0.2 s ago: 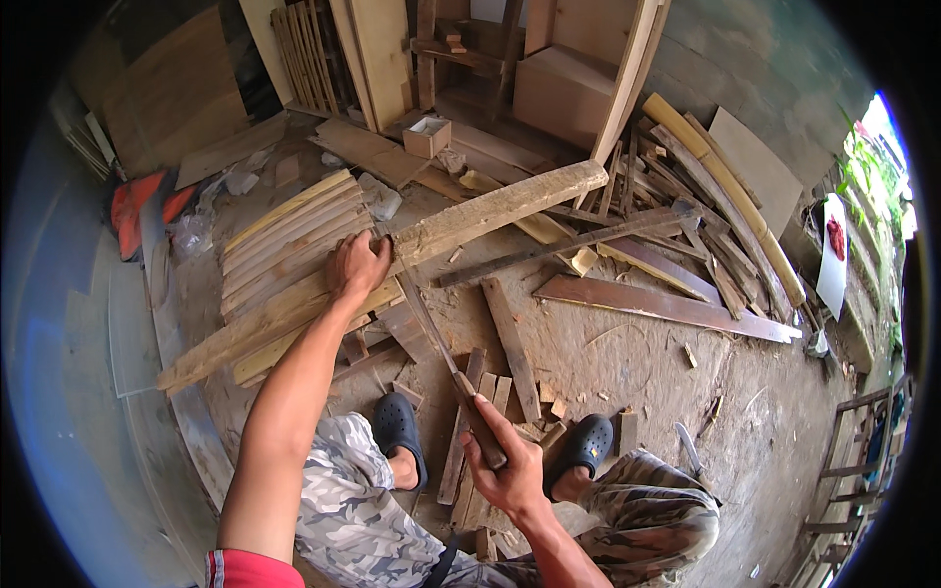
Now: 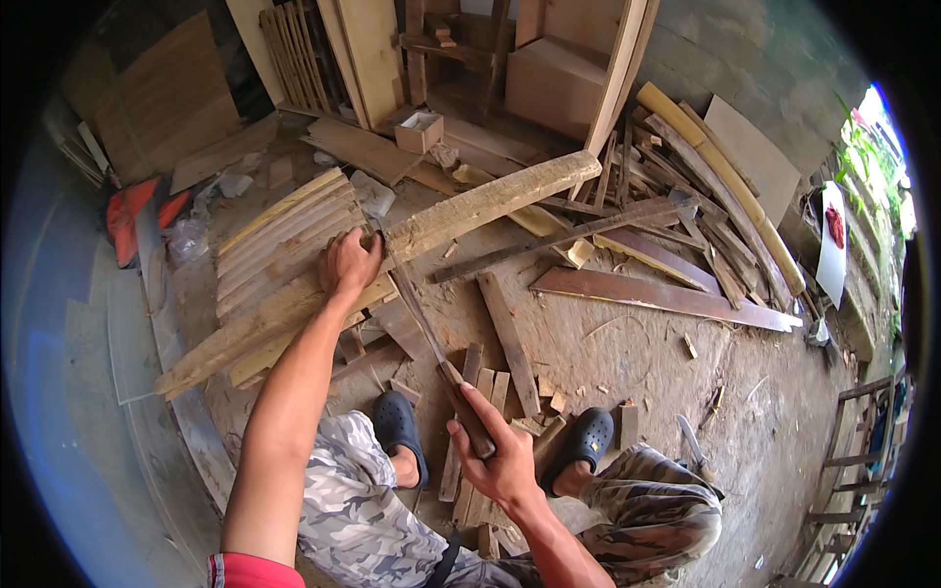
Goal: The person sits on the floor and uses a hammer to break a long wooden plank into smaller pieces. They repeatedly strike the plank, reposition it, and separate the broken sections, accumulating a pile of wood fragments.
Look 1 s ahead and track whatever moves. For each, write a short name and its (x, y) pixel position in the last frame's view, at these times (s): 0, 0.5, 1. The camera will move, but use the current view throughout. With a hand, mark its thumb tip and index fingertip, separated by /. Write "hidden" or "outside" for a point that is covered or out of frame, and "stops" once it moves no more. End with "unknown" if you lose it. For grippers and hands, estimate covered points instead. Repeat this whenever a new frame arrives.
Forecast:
hand saw with wooden handle: (440, 353) (422, 315) (426, 319)
right hand: (457, 431)/(468, 388) (439, 379)/(451, 338) (446, 383)/(458, 343)

